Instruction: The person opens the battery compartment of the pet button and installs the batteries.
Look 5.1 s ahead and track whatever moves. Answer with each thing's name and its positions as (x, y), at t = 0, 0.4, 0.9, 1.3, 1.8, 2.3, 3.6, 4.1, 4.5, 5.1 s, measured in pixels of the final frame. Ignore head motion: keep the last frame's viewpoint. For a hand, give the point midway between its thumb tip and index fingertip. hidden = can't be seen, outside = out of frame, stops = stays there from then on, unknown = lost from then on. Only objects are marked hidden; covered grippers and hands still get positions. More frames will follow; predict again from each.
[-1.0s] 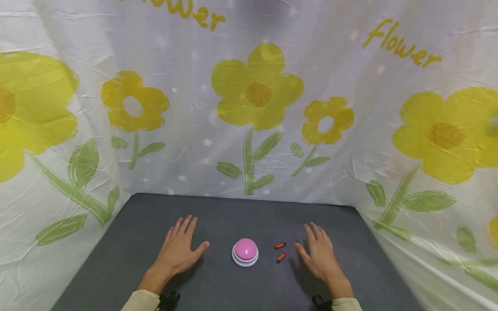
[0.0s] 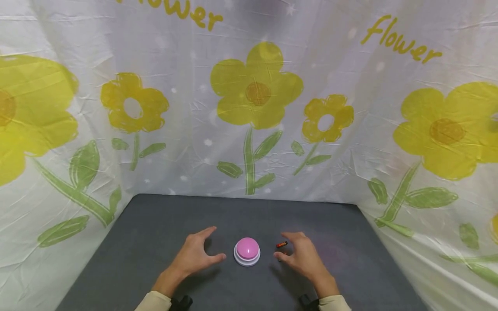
pink and white pet button: (247, 251) (247, 251) (247, 251) (247, 251) (247, 251) (246, 245) (241, 225) (240, 230) (240, 238) (240, 247)
white battery cover: hidden hidden hidden hidden hidden hidden (241, 224) (241, 223) (241, 230) (240, 240)
left hand: (217, 240) (223, 245) (229, 248) (234, 250) (237, 251) (234, 243) (227, 225) (227, 227) (227, 235) (227, 245)
right hand: (273, 243) (267, 246) (258, 250) (252, 251) (251, 250) (250, 244) (248, 228) (247, 231) (247, 239) (248, 251)

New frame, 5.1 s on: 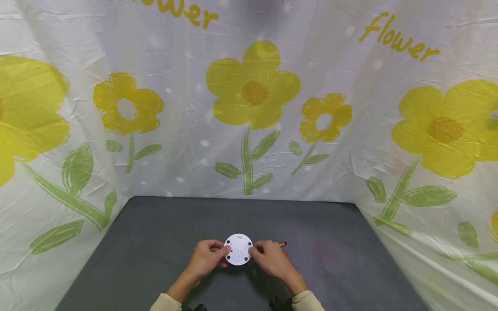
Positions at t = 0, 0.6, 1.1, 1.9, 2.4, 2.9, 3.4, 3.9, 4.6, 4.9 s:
right hand: (246, 252) (245, 257) (246, 258) (241, 243) (234, 245) (234, 245) (234, 245) (234, 245) (230, 245) (233, 242)

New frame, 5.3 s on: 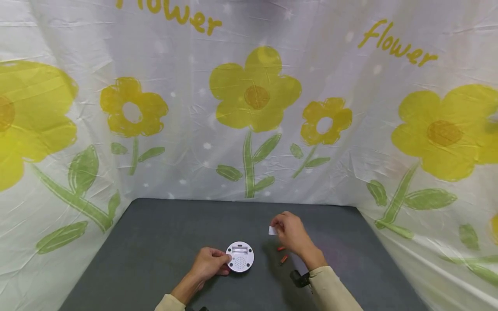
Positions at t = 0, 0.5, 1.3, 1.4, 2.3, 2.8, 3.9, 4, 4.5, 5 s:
white battery cover: (273, 231) (309, 242) (312, 258) stops
orange and black battery: (282, 248) (282, 248) (282, 248) (282, 248) (280, 248) (278, 237) (242, 247) stops
right hand: (270, 226) (305, 238) (308, 252) (304, 248) (277, 247) (271, 239) (240, 246) (238, 246) (239, 242) (242, 247)

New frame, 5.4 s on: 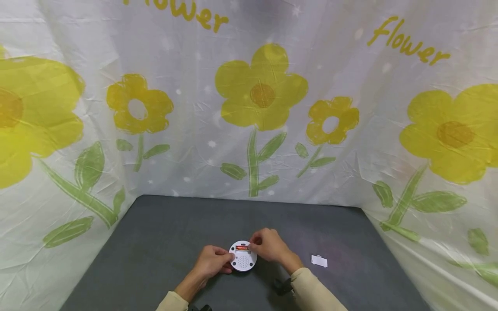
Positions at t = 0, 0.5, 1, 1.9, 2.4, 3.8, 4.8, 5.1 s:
orange and black battery: (286, 259) (286, 259) (284, 260) (260, 239) (243, 238) (241, 251) stops
right hand: (246, 245) (269, 242) (280, 256) (256, 240) (239, 239) (237, 240) (238, 245) (239, 245)

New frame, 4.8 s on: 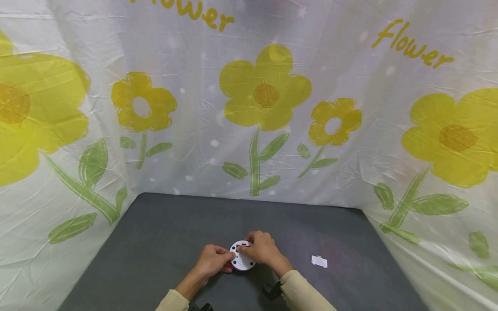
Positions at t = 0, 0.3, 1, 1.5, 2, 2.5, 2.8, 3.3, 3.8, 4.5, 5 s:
white battery cover: (319, 261) (319, 261) (319, 261) (319, 261) (316, 260) (317, 260) (316, 255) (306, 244) (285, 238) (258, 239) (246, 243)
right hand: (238, 244) (240, 244) (282, 242) (303, 249) (312, 256) (314, 259) (314, 255) (302, 244) (281, 239) (254, 239) (242, 243)

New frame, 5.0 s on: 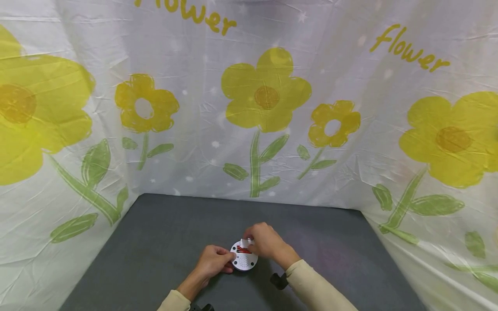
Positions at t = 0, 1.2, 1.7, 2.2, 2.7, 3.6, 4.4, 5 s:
pink and white pet button: (244, 256) (244, 255) (244, 255) (243, 256) (244, 256) (245, 249) (246, 231) (247, 246)
left hand: (230, 256) (230, 256) (230, 256) (230, 257) (229, 256) (230, 248) (232, 233) (235, 244)
right hand: (243, 243) (245, 238) (244, 242) (245, 243) (252, 246) (252, 251) (252, 231) (250, 243)

